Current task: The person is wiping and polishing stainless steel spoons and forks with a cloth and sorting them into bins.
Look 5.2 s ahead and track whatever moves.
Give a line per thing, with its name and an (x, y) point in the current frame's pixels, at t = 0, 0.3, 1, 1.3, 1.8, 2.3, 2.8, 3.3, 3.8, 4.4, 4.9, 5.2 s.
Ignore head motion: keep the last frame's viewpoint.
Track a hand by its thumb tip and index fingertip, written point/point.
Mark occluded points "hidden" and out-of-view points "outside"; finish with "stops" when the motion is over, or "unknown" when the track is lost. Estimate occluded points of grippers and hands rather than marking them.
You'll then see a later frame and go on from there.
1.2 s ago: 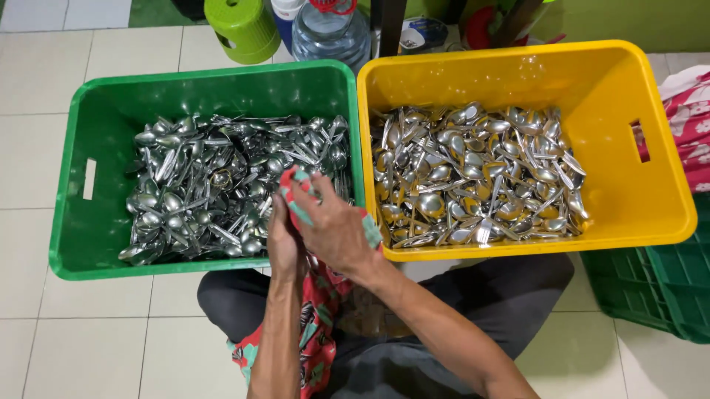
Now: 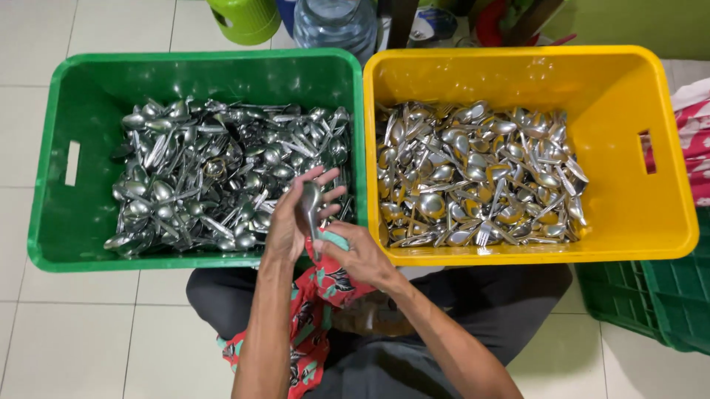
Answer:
red and teal patterned cloth: (316, 294) (334, 284) (320, 286) (311, 286) (324, 290) (379, 136) (330, 245) (324, 266) (328, 265) (319, 276) (331, 282) (316, 276)
stainless steel spoon: (312, 211) (304, 211) (303, 207) (302, 205) (301, 202) (300, 192) (294, 186) (288, 181) (295, 197) (265, 196) hidden hidden
left hand: (298, 179)/(317, 170) (290, 181)/(315, 165) (277, 203)/(319, 176) (305, 204)/(313, 185) (276, 170)/(303, 155) (283, 158)/(312, 155) (290, 153)/(313, 159) (258, 151)/(276, 143) (280, 158)/(292, 152) (243, 167)/(264, 170) (377, 143)/(373, 128) (258, 154)/(261, 151)
right hand: (316, 249)/(325, 255) (353, 231)/(349, 230) (311, 228)/(301, 214) (320, 207)/(317, 190) (351, 248)/(348, 242) (428, 41)/(417, 10) (297, 178)/(297, 163) (322, 227)/(318, 209) (331, 193)/(328, 187) (311, 252)/(308, 244) (324, 255)/(335, 252) (327, 253)/(321, 234)

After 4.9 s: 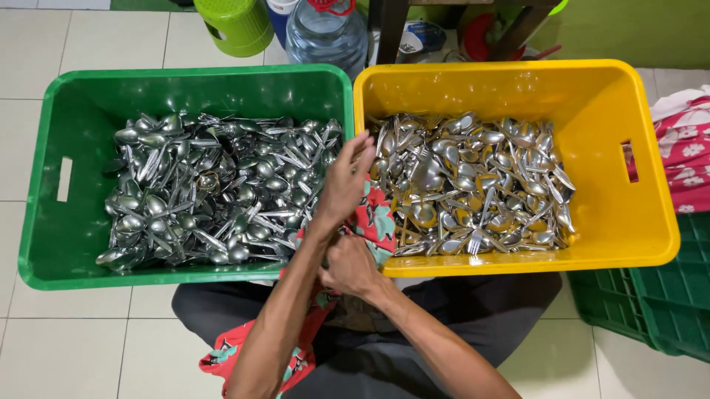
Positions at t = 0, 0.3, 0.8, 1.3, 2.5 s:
red and teal patterned cloth: (324, 288) (308, 284) (322, 250) (323, 253) (319, 284)
left hand: (367, 149)/(363, 134) (249, 160)/(252, 158) (147, 147)/(131, 142) (175, 130)/(177, 129) (255, 232)/(257, 230)
right hand: (317, 262)/(327, 258) (319, 259)/(313, 240) (326, 255)/(324, 234) (323, 260)/(321, 237) (297, 203)/(286, 187)

